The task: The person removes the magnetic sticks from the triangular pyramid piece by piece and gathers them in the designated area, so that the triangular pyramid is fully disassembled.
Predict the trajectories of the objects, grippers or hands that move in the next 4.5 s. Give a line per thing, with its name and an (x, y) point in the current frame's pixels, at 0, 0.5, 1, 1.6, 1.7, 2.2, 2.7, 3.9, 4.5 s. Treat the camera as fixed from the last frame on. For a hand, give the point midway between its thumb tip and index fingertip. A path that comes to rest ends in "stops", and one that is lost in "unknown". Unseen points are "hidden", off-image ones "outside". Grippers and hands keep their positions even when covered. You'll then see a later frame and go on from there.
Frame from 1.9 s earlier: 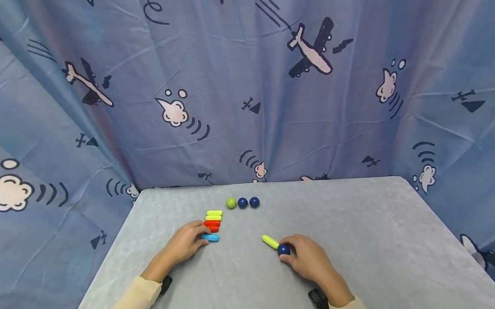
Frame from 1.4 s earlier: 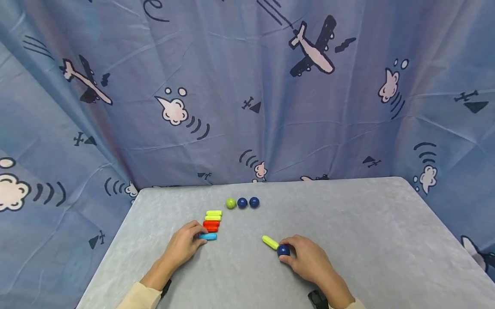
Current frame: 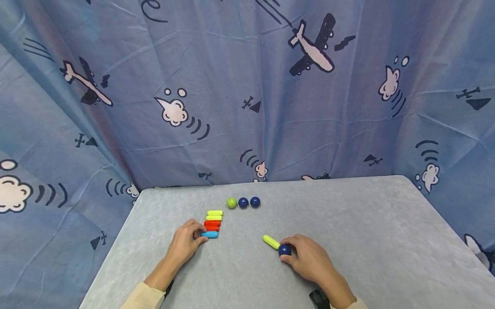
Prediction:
neon yellow magnetic stick: (271, 242) (271, 243) (269, 246) (266, 252) stops
left hand: (216, 235) (214, 234) (247, 238) (273, 250) (274, 252) (273, 254) stops

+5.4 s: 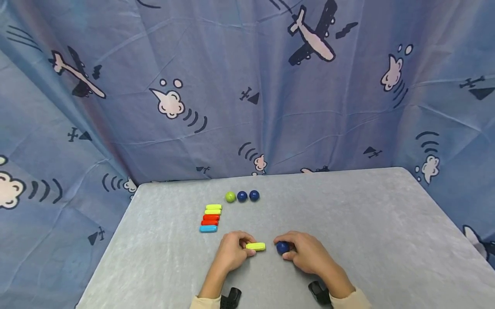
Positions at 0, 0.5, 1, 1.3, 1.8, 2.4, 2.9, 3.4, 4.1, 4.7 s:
neon yellow magnetic stick: (256, 246) (257, 247) (257, 247) (256, 248) (247, 247) (220, 238) (207, 236) stops
left hand: (264, 248) (264, 248) (264, 249) (263, 249) (255, 247) (229, 239) (216, 236) (214, 237) (211, 236) (210, 235)

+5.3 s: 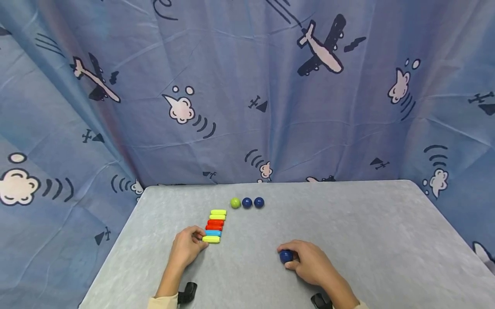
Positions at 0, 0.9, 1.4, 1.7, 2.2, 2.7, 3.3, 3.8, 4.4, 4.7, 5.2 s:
dark blue magnetic ball: (286, 257) (286, 256) (286, 256) (286, 255) (285, 255) (283, 244) (280, 224) (276, 214) (275, 206) (273, 203) (272, 202)
right hand: (289, 258) (288, 258) (288, 258) (289, 258) (288, 257) (286, 243) (284, 225) (281, 212) (281, 205) (280, 202) (278, 202)

